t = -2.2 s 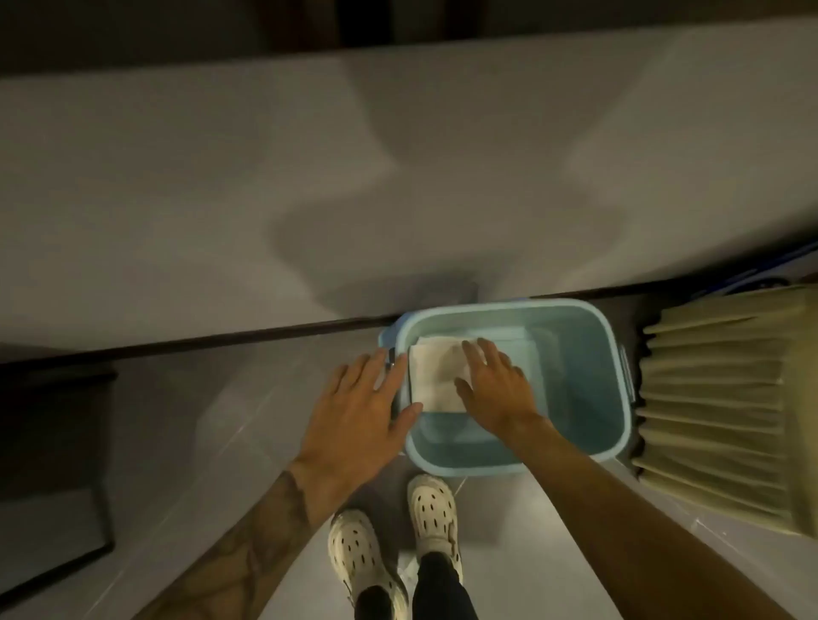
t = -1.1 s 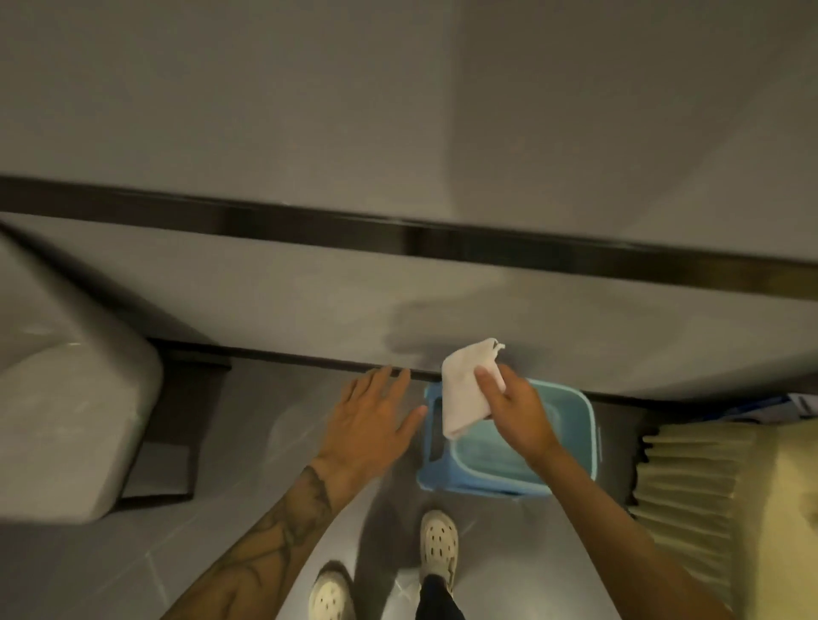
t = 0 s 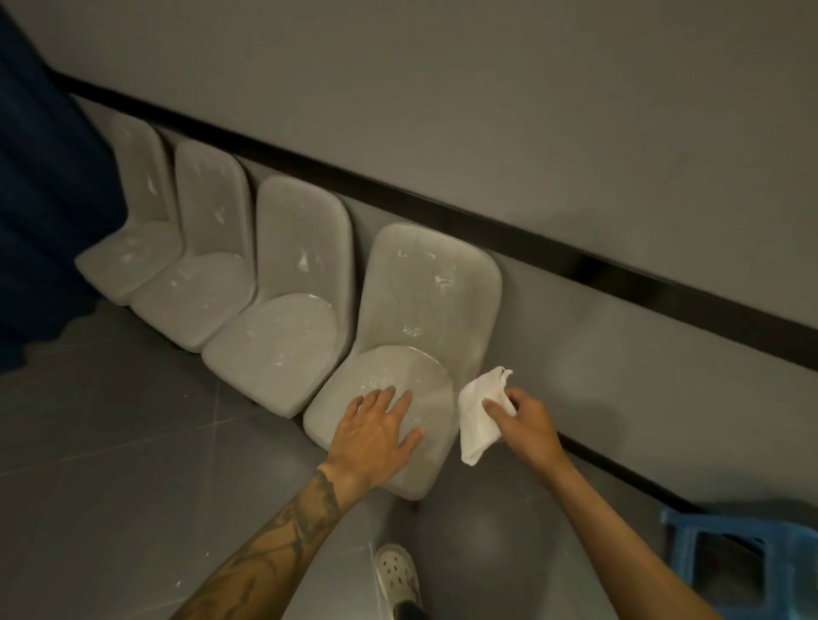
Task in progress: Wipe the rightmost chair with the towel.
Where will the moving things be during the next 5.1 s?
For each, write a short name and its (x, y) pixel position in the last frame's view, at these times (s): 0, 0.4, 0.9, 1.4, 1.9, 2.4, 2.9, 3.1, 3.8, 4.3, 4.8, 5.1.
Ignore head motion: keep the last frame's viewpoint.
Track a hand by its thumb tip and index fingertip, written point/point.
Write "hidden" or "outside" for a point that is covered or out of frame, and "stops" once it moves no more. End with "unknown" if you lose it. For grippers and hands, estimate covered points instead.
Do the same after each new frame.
white towel: (482, 413) (381, 364) (371, 389) (392, 423) (396, 424) (396, 418) (405, 407) (411, 403) (410, 392) (401, 385) (385, 381) (389, 379)
left hand: (422, 423)/(407, 382) (351, 387)/(350, 360) (339, 401)/(345, 381) (346, 419)/(348, 401) (340, 420)/(340, 398) stops
right hand: (485, 402)/(487, 403) (404, 375)/(404, 378) (398, 394)/(398, 396) (398, 430)/(410, 414) (396, 422)/(408, 406) (401, 417)/(410, 399) (411, 405)/(421, 389) (405, 393)/(418, 379) (414, 390)/(424, 375) (403, 379)/(414, 366) (379, 374)/(387, 361) (390, 375)/(398, 361)

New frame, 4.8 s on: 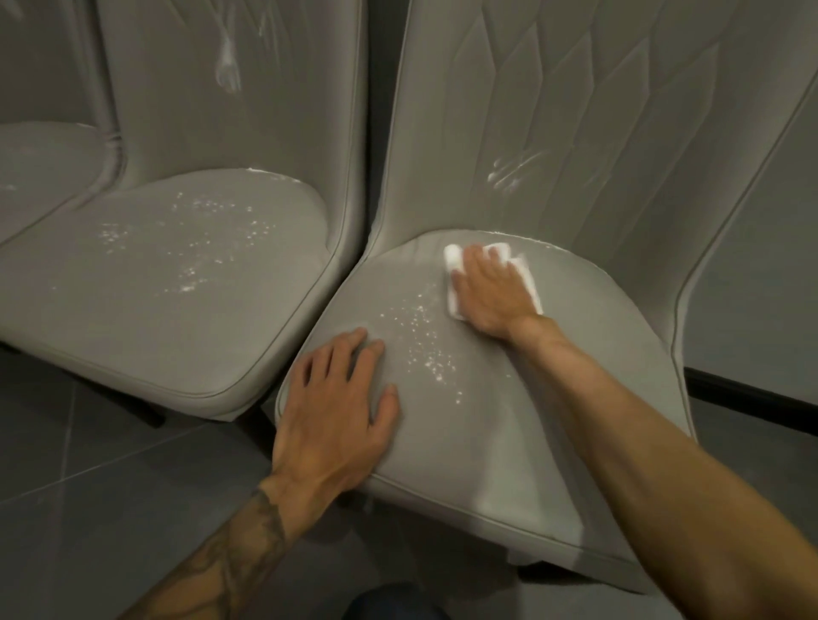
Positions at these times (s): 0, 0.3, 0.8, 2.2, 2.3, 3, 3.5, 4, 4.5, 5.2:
white towel: (487, 277) (491, 275) (518, 272) (350, 386) (346, 417) (395, 384) (434, 391) (427, 403) (500, 367) (600, 328)
left hand: (389, 389)/(373, 351) (388, 388)/(373, 350) (384, 389)/(372, 350) (271, 371)/(287, 382) (270, 367)/(290, 377) (313, 366)/(310, 376) (361, 365)/(346, 329) (360, 364)/(348, 329) (374, 365)/(361, 332) (400, 314)/(394, 300)
right hand: (457, 273)/(460, 250) (479, 276)/(483, 250) (507, 270)/(516, 249) (312, 399)/(309, 352) (303, 437)/(291, 381) (378, 385)/(377, 335) (419, 394)/(417, 343) (403, 413)/(410, 356) (467, 358)/(478, 319) (567, 324)/(597, 302)

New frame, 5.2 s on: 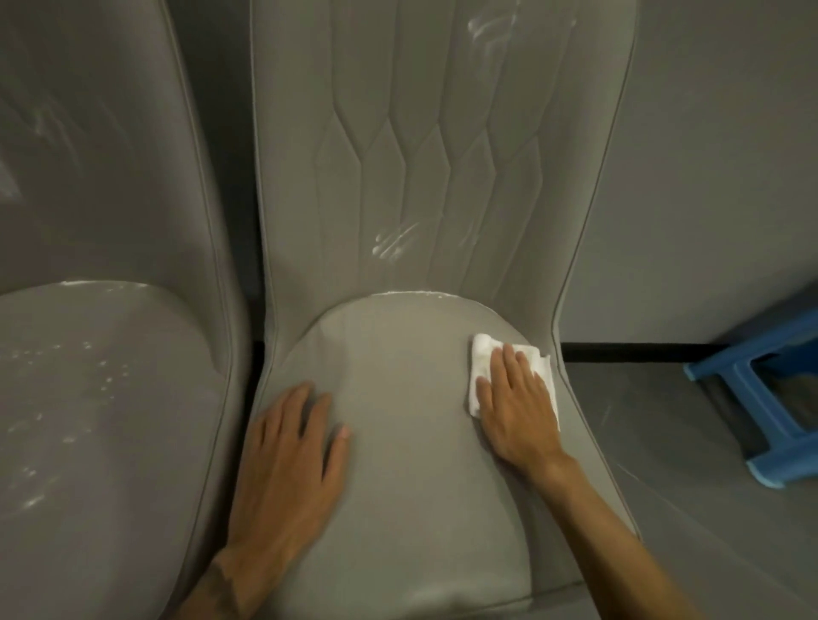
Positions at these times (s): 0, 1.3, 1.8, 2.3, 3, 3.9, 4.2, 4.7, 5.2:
white towel: (509, 375) (458, 309) (414, 304) (375, 310) (357, 312) (377, 311) (351, 321) (412, 310) (398, 305)
right hand: (484, 381)/(499, 349) (439, 310)/(440, 307) (390, 304)/(407, 288) (353, 313)/(362, 297) (334, 319)/(356, 297) (380, 308)/(382, 304) (352, 321)/(347, 317) (427, 300)/(445, 283) (385, 315)/(385, 298)

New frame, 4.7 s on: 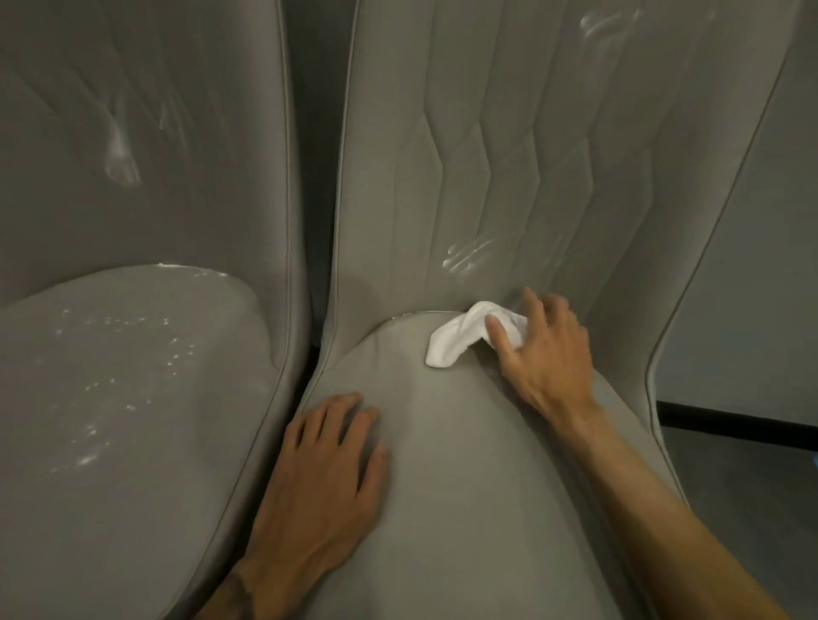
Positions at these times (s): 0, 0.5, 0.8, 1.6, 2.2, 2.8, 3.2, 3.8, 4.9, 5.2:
white towel: (477, 330) (462, 323) (453, 333) (408, 341) (463, 339) (489, 355) (441, 327) (643, 184) (712, 24) (687, 34)
left hand: (378, 450)/(372, 423) (377, 451)/(371, 420) (376, 451)/(370, 420) (376, 449)/(370, 419) (372, 440)/(360, 411) (377, 442)/(358, 414) (382, 437)/(368, 417) (390, 196)/(354, 133) (404, 99)/(374, 27) (404, 102)/(372, 27)
right hand: (495, 321)/(517, 305) (447, 331)/(449, 315) (449, 340)/(447, 332) (381, 344)/(382, 319) (477, 345)/(476, 322) (499, 372)/(499, 335) (443, 331)/(446, 301) (627, 226)/(651, 175) (687, 78)/(756, 3) (659, 81)/outside

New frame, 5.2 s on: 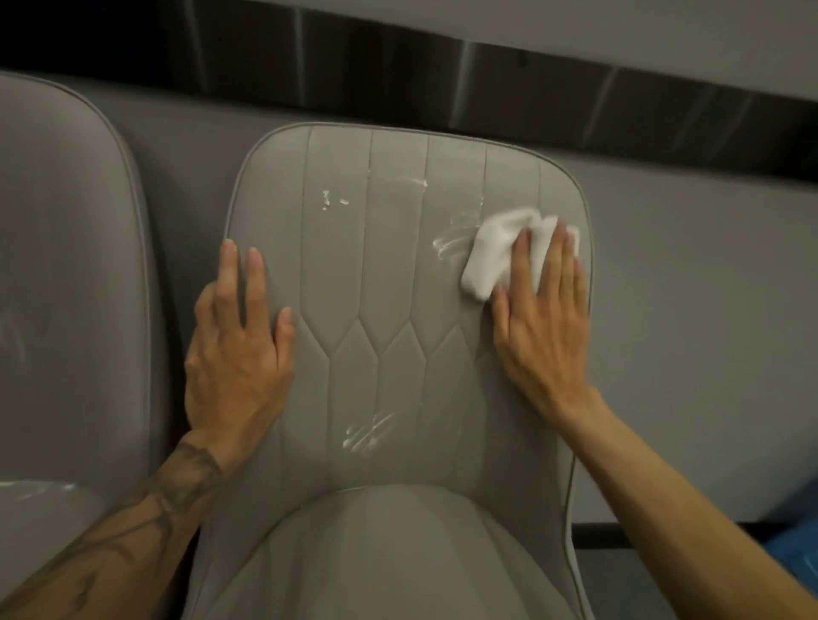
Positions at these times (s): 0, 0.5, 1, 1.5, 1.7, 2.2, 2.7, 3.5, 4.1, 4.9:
white towel: (516, 252) (518, 191) (512, 179) (488, 174) (451, 250) (458, 219) (463, 163) (376, 178) (311, 162) (299, 176)
left hand: (279, 310)/(241, 253) (280, 309)/(241, 254) (279, 309)/(242, 254) (281, 309)/(244, 254) (281, 309)/(244, 252) (280, 309)/(247, 253) (279, 309)/(245, 253) (280, 309)/(245, 253) (257, 305)/(245, 249) (246, 325)/(238, 273)
right hand: (505, 283)/(535, 229) (508, 222)/(533, 170) (495, 199)/(533, 152) (471, 193)/(505, 142) (444, 274)/(461, 220) (456, 239)/(474, 185) (451, 178)/(486, 128) (355, 213)/(370, 148) (305, 182)/(306, 118) (314, 214)/(322, 152)

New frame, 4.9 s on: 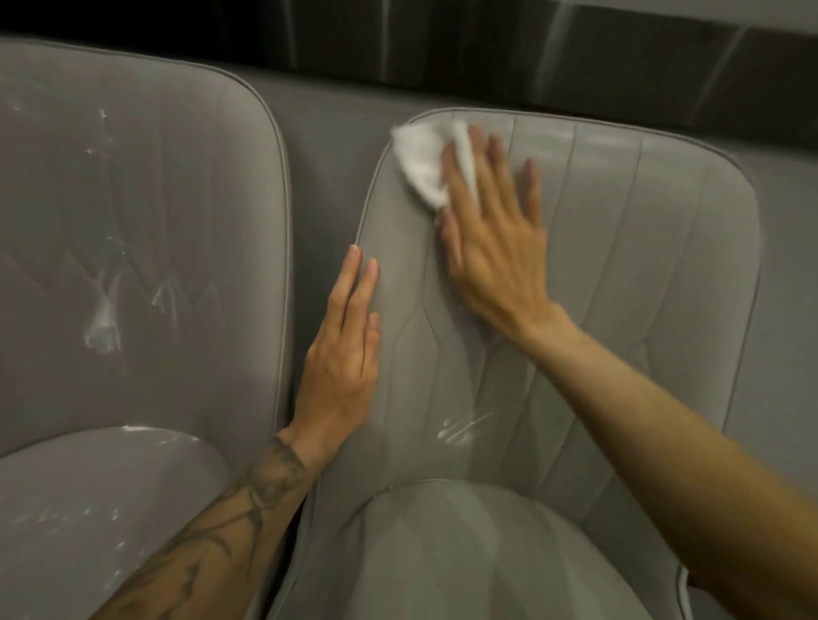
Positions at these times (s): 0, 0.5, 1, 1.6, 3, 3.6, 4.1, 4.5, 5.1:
white towel: (438, 165) (455, 227) (471, 216) (418, 263) (443, 377) (506, 335) (544, 373) (505, 377) (445, 442)
left hand: (371, 312)/(369, 260) (372, 312)/(368, 258) (369, 312)/(367, 260) (372, 314)/(371, 256) (371, 380)/(356, 324) (358, 434)/(348, 387) (367, 439)/(345, 389) (380, 469)/(357, 411) (376, 470)/(357, 413)
right hand: (449, 205)/(464, 141) (442, 262)/(459, 205) (465, 243)/(485, 179) (399, 281)/(415, 268) (439, 407)/(444, 363) (517, 365)/(508, 319) (561, 408)/(553, 361) (541, 405)/(517, 362) (454, 467)/(443, 424)

